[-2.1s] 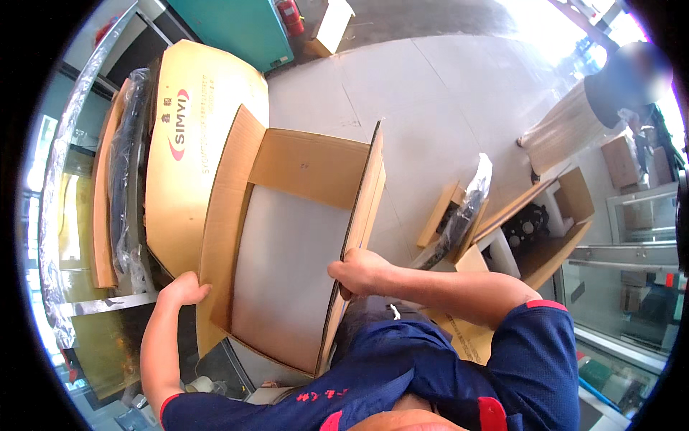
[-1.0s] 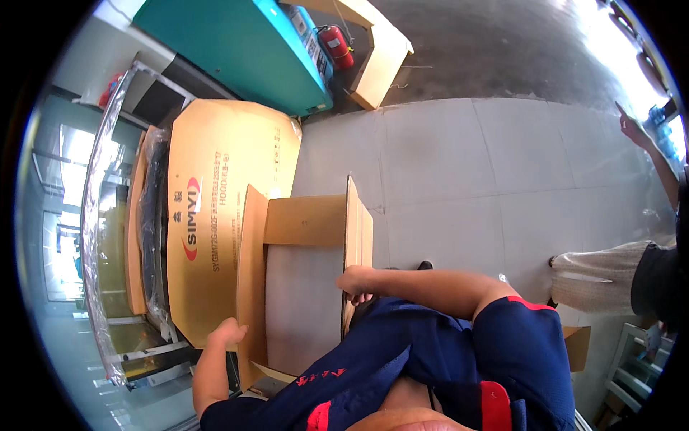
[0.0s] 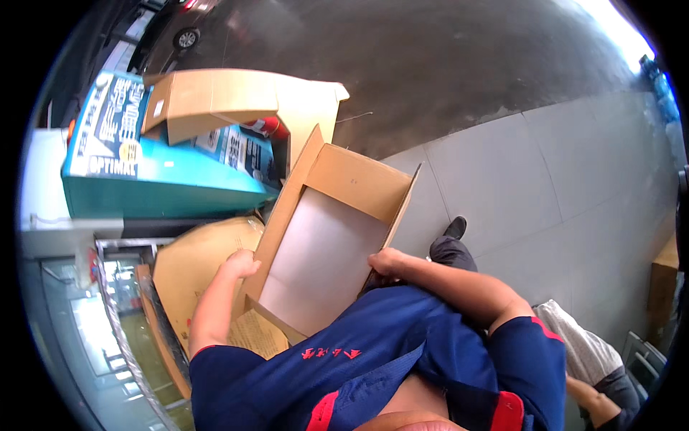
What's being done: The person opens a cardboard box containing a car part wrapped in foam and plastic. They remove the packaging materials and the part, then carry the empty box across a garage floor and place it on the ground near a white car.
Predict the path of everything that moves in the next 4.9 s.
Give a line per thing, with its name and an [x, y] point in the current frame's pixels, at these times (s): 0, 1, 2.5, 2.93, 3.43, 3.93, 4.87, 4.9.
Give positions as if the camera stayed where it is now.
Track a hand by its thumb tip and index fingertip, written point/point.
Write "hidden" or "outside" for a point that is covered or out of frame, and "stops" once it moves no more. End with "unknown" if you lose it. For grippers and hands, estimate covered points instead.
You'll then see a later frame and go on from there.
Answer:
open cardboard box with white foam lining: [323, 239] [473, 5] outside hidden hidden hidden hidden hidden
left hand: [257, 258]/[250, 254] outside outside unknown
right hand: [371, 254]/[376, 268] [500, 28]/[499, 31] unknown

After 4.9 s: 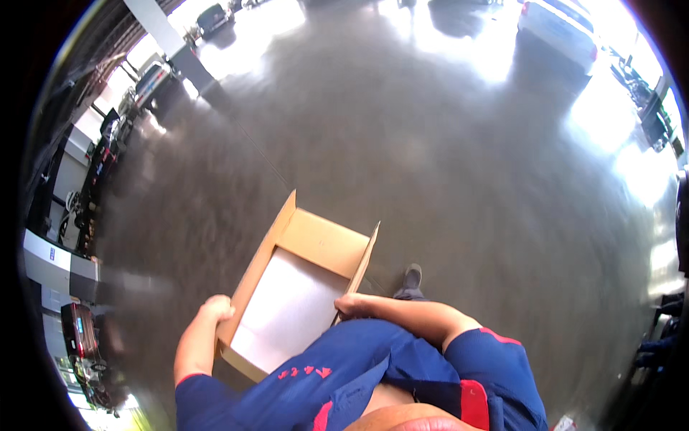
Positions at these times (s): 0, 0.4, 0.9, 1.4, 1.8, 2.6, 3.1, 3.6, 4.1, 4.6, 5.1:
open cardboard box with white foam lining: [295, 290] [313, 249] [348, 164] [335, 179] [336, 187] [324, 201] [306, 216] [297, 219] [273, 230] [275, 250] [264, 281]
left hand: [233, 314]/[227, 312] [246, 282]/[239, 282] [285, 168]/[278, 171] [269, 192]/[261, 194] [268, 178]/[263, 178] [261, 190]/[258, 187] [248, 201]/[246, 197] [246, 195]/[244, 192] [221, 204]/[222, 200] [231, 210]/[232, 203] [212, 234]/[215, 226]
right hand: [337, 318]/[344, 317] [355, 252]/[360, 266] [381, 184]/[386, 190] [378, 186]/[379, 194] [369, 207]/[369, 219] [351, 222]/[347, 233] [329, 242]/[325, 251] [318, 251]/[313, 258] [294, 265]/[294, 275] [286, 288]/[287, 297] [279, 338]/[281, 335]

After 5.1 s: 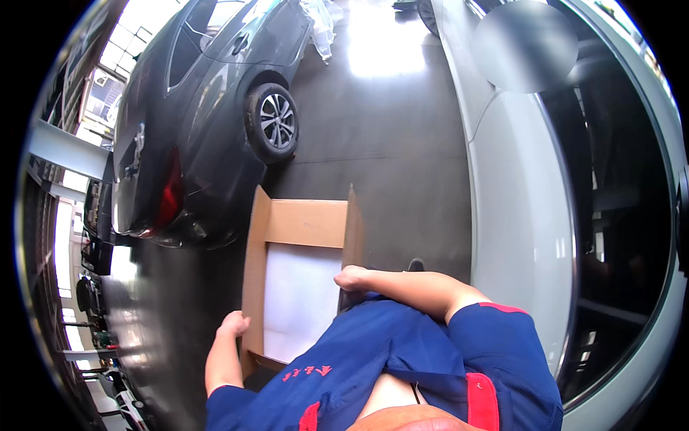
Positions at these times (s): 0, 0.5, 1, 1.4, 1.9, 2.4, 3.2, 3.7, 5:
open cardboard box with white foam lining: [300, 280] [330, 101] [330, 48] [343, 18] outside outside outside outside outside
left hand: [248, 314]/[245, 313] [276, 127]/[270, 133] [289, 62]/[285, 69] [309, 25]/[304, 29] [323, 4]/[319, 8] outside outside outside outside
right hand: [347, 280]/[347, 281] [360, 86]/[367, 96] [360, 44]/[361, 47] [368, 11]/[369, 14] outside outside outside outside outside

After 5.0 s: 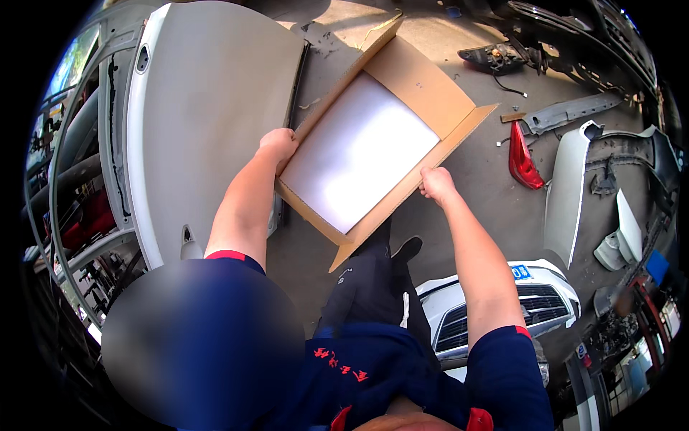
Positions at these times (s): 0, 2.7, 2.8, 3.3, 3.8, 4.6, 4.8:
left hand: [289, 139]/[286, 137] [337, 400]/[339, 399] [336, 407]/[337, 405] [347, 414]/[348, 413] [360, 420]/[360, 418] [370, 424]/[370, 423] [375, 428]/[376, 427]
right hand: [421, 162]/[419, 177] [285, 384]/[283, 383] [288, 383]/[287, 384] [309, 402]/[308, 402] [321, 411]/[320, 412] [345, 429]/[345, 429] [343, 426]/[343, 427]

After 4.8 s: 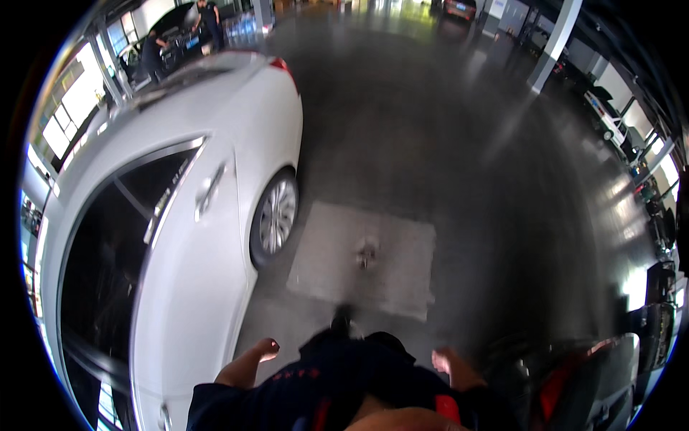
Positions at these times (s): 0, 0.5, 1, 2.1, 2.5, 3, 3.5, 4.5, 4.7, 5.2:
left hand: [277, 346]/[275, 350] [319, 214]/[318, 220] [329, 117]/[326, 120] [361, 44]/[360, 46] [364, 38]/[363, 40] [356, 28]/[355, 30] [356, 21]/[355, 22] [357, 12]/[356, 12] [357, 14]/[356, 15] [351, 6]/[351, 7]
right hand: [432, 364]/[431, 367] [441, 215]/[440, 217] [425, 117]/[426, 117] [415, 60]/[416, 61] [406, 45]/[407, 45] [395, 32]/[395, 32] [390, 29]/[390, 28] [381, 17]/[382, 18] [376, 9]/[376, 9] [373, 10]/[373, 9]

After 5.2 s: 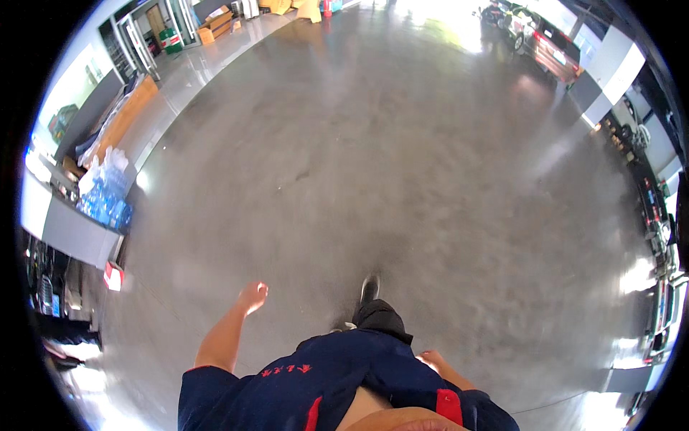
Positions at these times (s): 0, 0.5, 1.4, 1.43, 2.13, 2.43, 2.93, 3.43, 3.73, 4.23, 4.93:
left hand: [269, 282]/[270, 285] [308, 196]/[305, 203] [339, 61]/[337, 65] [339, 59]/[338, 62] [367, 14]/[367, 15] [391, 3]/[391, 4] outside outside outside outside outside
right hand: [420, 355]/[422, 359] [424, 139]/[423, 141] [411, 53]/[410, 54] [408, 47]/[407, 48] [401, 13]/[400, 14] [408, 6]/[406, 6] outside outside outside outside outside

